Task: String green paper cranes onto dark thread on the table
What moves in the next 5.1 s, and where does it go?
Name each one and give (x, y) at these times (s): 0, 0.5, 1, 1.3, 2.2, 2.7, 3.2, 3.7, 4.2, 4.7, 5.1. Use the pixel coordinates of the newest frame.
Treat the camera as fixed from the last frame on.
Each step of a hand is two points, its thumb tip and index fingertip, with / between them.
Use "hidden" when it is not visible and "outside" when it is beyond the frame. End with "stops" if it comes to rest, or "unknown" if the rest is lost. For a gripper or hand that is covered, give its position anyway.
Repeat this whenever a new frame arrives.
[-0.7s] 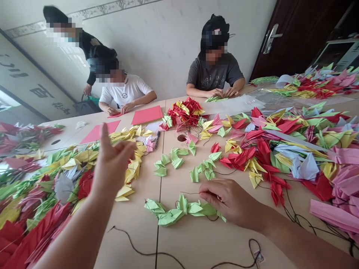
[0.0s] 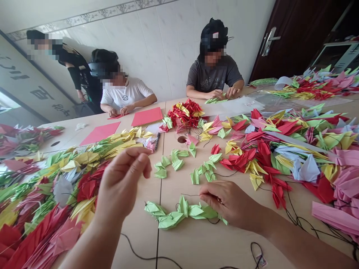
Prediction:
green paper cranes strung on dark thread: (185, 212) (185, 213) (185, 212) (185, 212) (185, 212) (185, 211) (185, 211) (186, 211) (185, 212) (195, 209) (194, 208)
left hand: (146, 154)/(147, 153) (167, 175)/(165, 191) (170, 177)/(168, 192) (171, 177)/(172, 183) (173, 178)/(175, 182) (174, 179)/(177, 182) (175, 180)/(177, 181) (176, 180)/(177, 181) (174, 180)/(176, 179) (189, 217)/(192, 194) (181, 211)/(192, 197)
right hand: (202, 194)/(204, 203) (200, 194)/(203, 203) (200, 194)/(204, 203) (200, 193)/(203, 202) (201, 194)/(204, 203) (200, 194)/(203, 202) (201, 195)/(203, 203) (200, 194)/(203, 203) (201, 194)/(203, 201) (215, 187)/(217, 193) (228, 224)/(214, 203)

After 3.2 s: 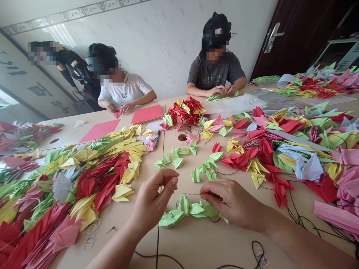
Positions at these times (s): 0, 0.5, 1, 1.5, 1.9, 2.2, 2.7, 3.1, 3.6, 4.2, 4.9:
green paper cranes strung on dark thread: (186, 209) (186, 209) (186, 210) (196, 207) (194, 206) (196, 204) (196, 203) (196, 202) (196, 205) stops
left hand: (176, 178)/(177, 179) (177, 178)/(178, 179) (175, 178)/(177, 177) (190, 215)/(193, 192) (182, 209)/(192, 195) (176, 208)/(191, 194) (177, 211)/(189, 189) (176, 212)/(189, 189) (180, 218)/(191, 191) (183, 217)/(192, 196) (182, 216)/(193, 200)
right hand: (202, 194)/(204, 201) (202, 193)/(204, 202) (203, 192)/(204, 199) (216, 185)/(218, 192) (229, 223)/(216, 202) (231, 212)/(227, 200) (227, 216)/(225, 201) (223, 218)/(223, 201) (238, 225)/(236, 196) (279, 237)/(275, 223) (279, 230)/(280, 228)

